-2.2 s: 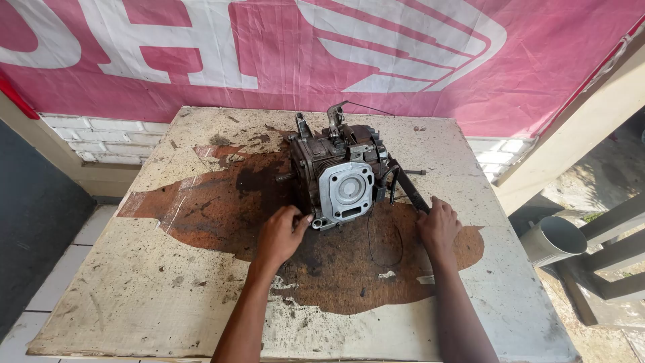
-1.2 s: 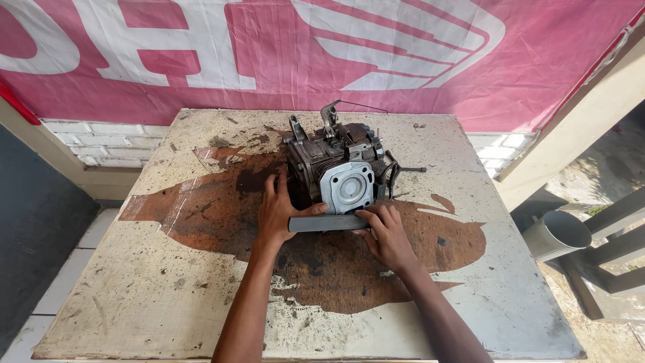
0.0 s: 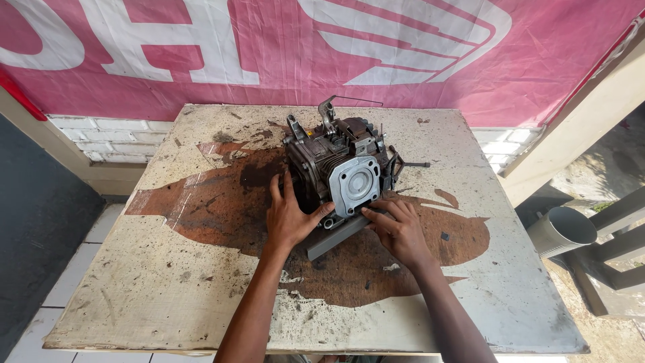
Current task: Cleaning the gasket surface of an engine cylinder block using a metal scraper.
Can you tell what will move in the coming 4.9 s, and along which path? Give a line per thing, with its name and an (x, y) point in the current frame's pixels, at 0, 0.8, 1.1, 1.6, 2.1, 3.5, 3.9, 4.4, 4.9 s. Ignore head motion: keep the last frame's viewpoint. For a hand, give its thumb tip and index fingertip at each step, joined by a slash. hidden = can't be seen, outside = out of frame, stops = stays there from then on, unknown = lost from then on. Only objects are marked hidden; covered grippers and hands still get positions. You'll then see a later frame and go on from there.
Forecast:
flat dark grey metal scraper bar: (343, 233) (347, 231) (333, 235) (340, 229) (348, 225) (325, 234) (330, 236) (331, 233) (336, 232)
right hand: (367, 222)/(362, 212) (369, 222)/(367, 213) (360, 225)/(356, 217) (362, 225)/(359, 212) (368, 225)/(366, 211) (354, 230)/(350, 217) (357, 232)/(353, 218) (358, 230)/(353, 214) (361, 228)/(357, 211)

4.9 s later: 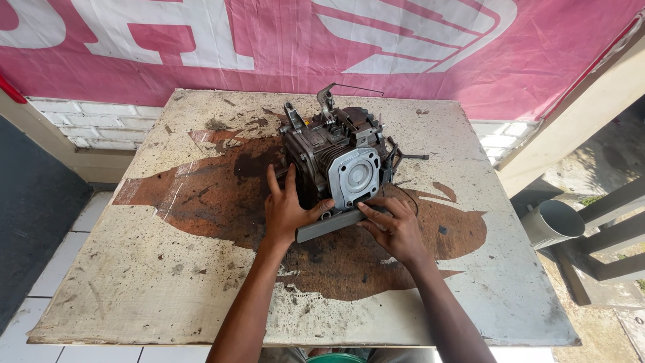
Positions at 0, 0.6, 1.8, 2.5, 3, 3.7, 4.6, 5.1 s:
flat dark grey metal scraper bar: (337, 223) (338, 219) (337, 224) (326, 224) (334, 219) (325, 219) (320, 225) (336, 220)
left hand: (334, 200)/(293, 164) (333, 199)/(291, 164) (325, 190)/(289, 166) (329, 201)/(290, 164) (324, 197)/(289, 164) (322, 192)/(288, 164) (334, 205)/(290, 161) (333, 203)/(291, 162)
right hand: (361, 219)/(358, 202) (359, 222)/(358, 203) (359, 221)/(361, 213) (351, 223)/(353, 214) (359, 220)/(361, 210) (353, 220)/(354, 211) (350, 223)/(349, 215) (360, 219)/(362, 210)

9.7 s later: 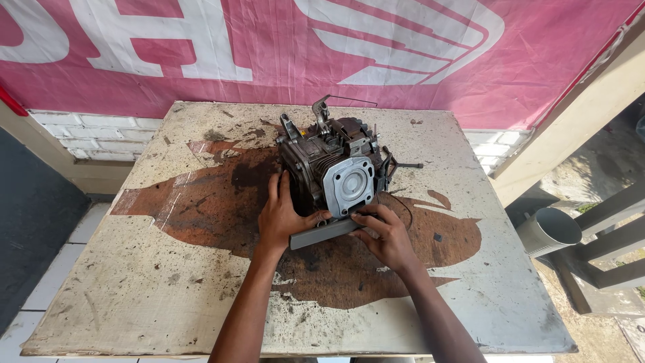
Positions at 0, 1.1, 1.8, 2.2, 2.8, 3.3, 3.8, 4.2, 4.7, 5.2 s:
flat dark grey metal scraper bar: (330, 230) (329, 223) (324, 226) (316, 224) (335, 229) (334, 229) (326, 226) (333, 229) (324, 229) (328, 234)

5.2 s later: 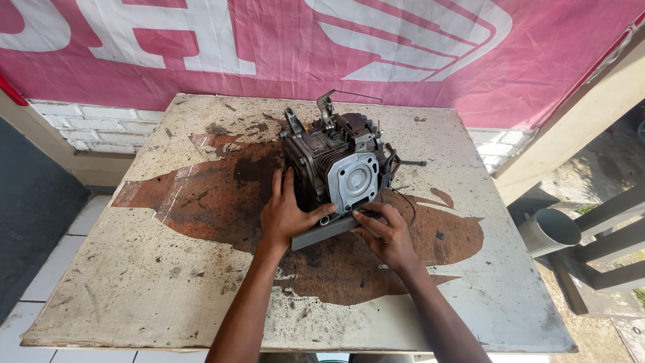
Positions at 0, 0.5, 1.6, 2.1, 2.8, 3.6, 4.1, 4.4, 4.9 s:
flat dark grey metal scraper bar: (331, 230) (336, 227) (334, 218) (332, 218) (326, 223) (376, 215) (350, 227) (336, 224) (327, 219)
left hand: (332, 206)/(291, 168) (330, 204)/(290, 169) (326, 211)/(293, 163) (332, 209)/(293, 167) (304, 179)/(294, 163) (340, 233)/(350, 222) (318, 227)/(323, 222) (314, 214)/(316, 196) (303, 185)/(291, 166)
right hand: (355, 225)/(353, 211) (360, 227)/(357, 215) (348, 226)/(351, 210) (351, 229)/(353, 209) (349, 228)/(360, 210) (378, 216)/(401, 186) (361, 231)/(369, 215) (354, 229)/(363, 224) (353, 226)/(360, 233)

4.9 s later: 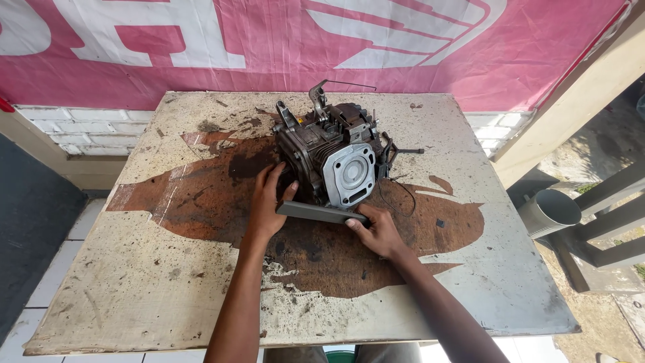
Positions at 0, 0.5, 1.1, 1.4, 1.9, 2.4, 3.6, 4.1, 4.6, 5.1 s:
flat dark grey metal scraper bar: (321, 214) (324, 210) (332, 211) (334, 209) (331, 208) (322, 211) (324, 204) (327, 206) (336, 206) (325, 218)
left hand: (295, 181)/(283, 162) (306, 188)/(283, 164) stops
right hand: (348, 220)/(356, 226) (347, 216)/(360, 224) (354, 216)/(368, 222) (355, 218)/(371, 223) (353, 215)/(367, 223) (346, 217)/(363, 226) (346, 211)/(359, 223) (347, 212)/(360, 221) (355, 216)/(371, 221) (348, 221)/(368, 222)

